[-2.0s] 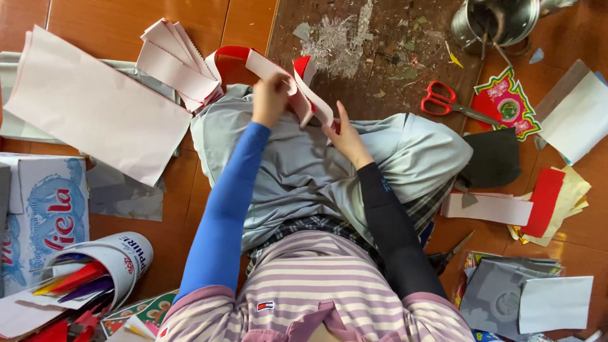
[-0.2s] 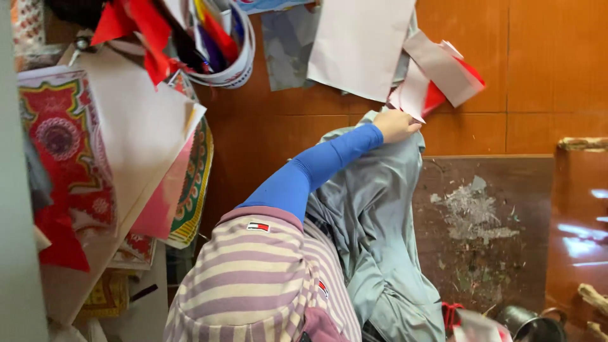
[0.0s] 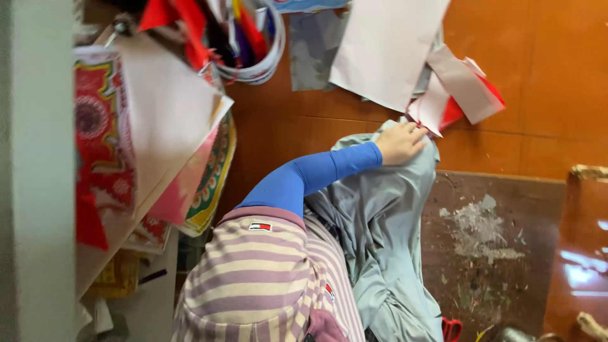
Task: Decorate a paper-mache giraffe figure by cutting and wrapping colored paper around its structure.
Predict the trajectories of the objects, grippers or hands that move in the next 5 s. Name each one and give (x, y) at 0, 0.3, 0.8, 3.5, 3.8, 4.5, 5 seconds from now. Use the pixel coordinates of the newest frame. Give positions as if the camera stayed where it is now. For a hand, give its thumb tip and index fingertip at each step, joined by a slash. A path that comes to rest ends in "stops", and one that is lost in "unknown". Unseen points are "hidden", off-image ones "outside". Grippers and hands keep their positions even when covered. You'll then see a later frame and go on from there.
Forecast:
stack of black paper sheets: hidden hidden hidden hidden hidden (483, 152) outside
left hand: (424, 147)/(425, 132) (386, 197)/(408, 179) (363, 215)/(366, 211) unknown

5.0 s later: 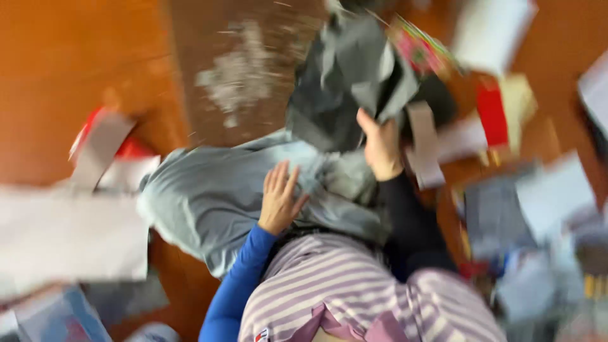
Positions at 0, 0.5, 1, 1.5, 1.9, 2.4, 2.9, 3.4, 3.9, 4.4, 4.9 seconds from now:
paper-mache giraffe figure on a bamboo frame: hidden hidden hidden outside outside outside outside (293, 0) outside outside (221, 25)
stack of black paper sheets: (350, 85) (434, 104) (417, 79) stops
left hand: (307, 196)/(297, 166) (307, 216)/(319, 209) (221, 83)/(219, 76) (251, 123)/(247, 126) (254, 125)/(252, 128) (232, 75)/(205, 54) (242, 77)/(229, 65) (200, 76)/(186, 62) (203, 79)/(187, 62) (144, 75)/(141, 65) (271, 160)/(272, 146)
right hand: (360, 112)/(359, 106) (446, 118)/(478, 119) (336, 28)/(336, 10) outside outside outside (278, 73)/(277, 50) (301, 66)/(309, 49) (303, 57)/(310, 33) (281, 58)/(286, 45) (264, 69)/(262, 58)

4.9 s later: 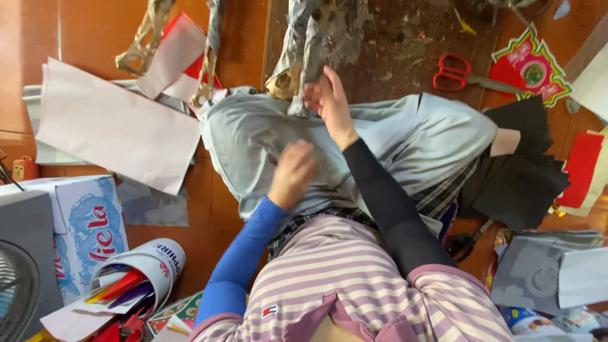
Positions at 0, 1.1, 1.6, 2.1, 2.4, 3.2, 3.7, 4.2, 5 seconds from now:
paper-mache giraffe figure on a bamboo frame: (290, 33) (295, 53) stops
single black paper sheet: hidden hidden hidden (499, 139) (505, 141) (362, 150) (349, 137) (316, 123) (312, 111)
left hand: (311, 172)/(315, 160) (202, 126)/(233, 109) (356, 312)/(394, 313) (357, 319)/(359, 325) (317, 335)/(322, 326) (320, 171)/(317, 139) (327, 148)/(318, 128) (292, 117)/(310, 113) (322, 121)/(315, 111)
right hand: (323, 81)/(323, 67) (399, 190)/(402, 188) (447, 165)/(455, 162) (478, 146)/(483, 146) (483, 139)/(484, 149) (401, 161)/(401, 165) (381, 154)/(384, 132) (370, 137)/(366, 110) (336, 97)/(347, 102)

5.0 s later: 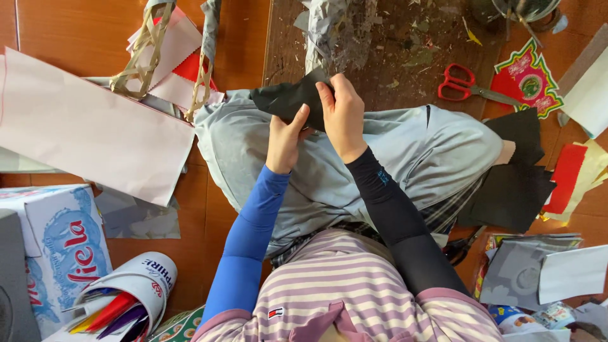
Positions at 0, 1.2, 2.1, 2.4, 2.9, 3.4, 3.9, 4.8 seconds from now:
paper-mache giraffe figure on a bamboo frame: (323, 28) (309, 38) (301, 39) (305, 46) (241, 21) (229, 74) (232, 91) (240, 85)
stack of black paper sheets: (510, 198) (510, 198) (510, 198) (510, 198) (510, 198) (510, 198) (510, 198) (546, 145)
single black paper sheet: (295, 98) (315, 114) (309, 111) (308, 114) (276, 138) (274, 184) stops
left hand: (305, 109)/(299, 98) (316, 94)/(304, 54) (313, 95)/(313, 87) (313, 91)/(319, 79) (246, 103)/(272, 90) (240, 159)/(258, 154) (240, 172)/(249, 153) (241, 167)/(247, 151)
right hand: (320, 83)/(331, 89) (332, 144)/(342, 108) (329, 98)/(328, 83) (318, 84)/(342, 61) (249, 93)/(284, 42) (249, 118)/(283, 85) (460, 150)/(472, 132) (496, 163)/(504, 154)

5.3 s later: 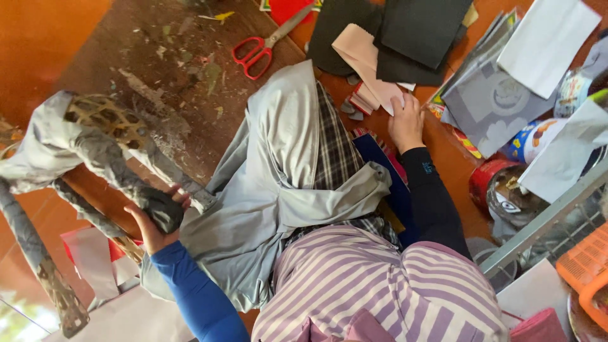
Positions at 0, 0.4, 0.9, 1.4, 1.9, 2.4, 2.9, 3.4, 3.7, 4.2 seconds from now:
paper-mache giraffe figure on a bamboo frame: (57, 143) (79, 102) stops
single black paper sheet: (161, 211) (162, 176) stops
long red paper strip with white back: (366, 62) (435, 95) (161, 255) (194, 222) (176, 313) (190, 243) hidden hidden hidden hidden
long red paper strip with white back: hidden hidden hidden hidden hidden (281, 199) (286, 207) (319, 194) (283, 179) (302, 171)
left hand: (123, 207)/(146, 177) (116, 176)/(109, 169) (291, 184)/(270, 154) (216, 172)/(217, 160) (237, 207)/(230, 162) (285, 196)/(292, 190) (251, 155)/(267, 133) (286, 160)/(295, 155) (278, 168)/(289, 164) (256, 155)/(262, 149)
right hand: (395, 114)/(395, 96) (475, 53)/(473, 52) (288, 140)/(283, 142) (301, 123)/(306, 101) (274, 186)/(261, 163) (269, 161)/(285, 123) unknown

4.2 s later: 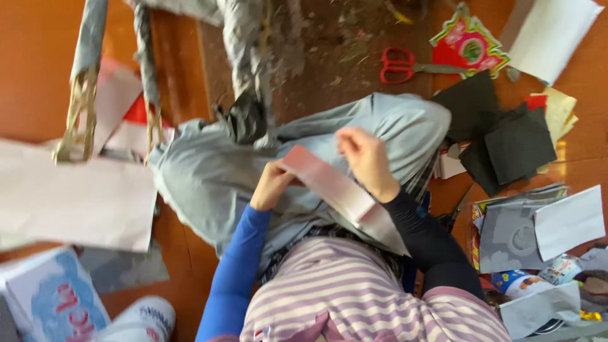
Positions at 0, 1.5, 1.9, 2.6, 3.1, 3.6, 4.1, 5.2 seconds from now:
long red paper strip with white back: hidden (476, 80) (423, 55) (363, 149) (349, 144) (354, 138) (356, 140) (353, 128)
long red paper strip with white back: (342, 195) (359, 195) (360, 210) (360, 210) (360, 210) (360, 210) (360, 210) hidden
left hand: (297, 169)/(305, 166) (313, 171)/(321, 166) (305, 175)/(297, 159) (267, 167)/(281, 149) (277, 144)/(283, 143) (277, 143)/(280, 143) (288, 145)/(283, 136) (315, 149)/(296, 120)
right hand: (345, 136)/(343, 129) outside (414, 32)/(404, 11) (305, 155)/(293, 136) (333, 167)/(329, 165) (334, 145)/(332, 140) (332, 145)/(332, 137) (306, 128)/(313, 109)

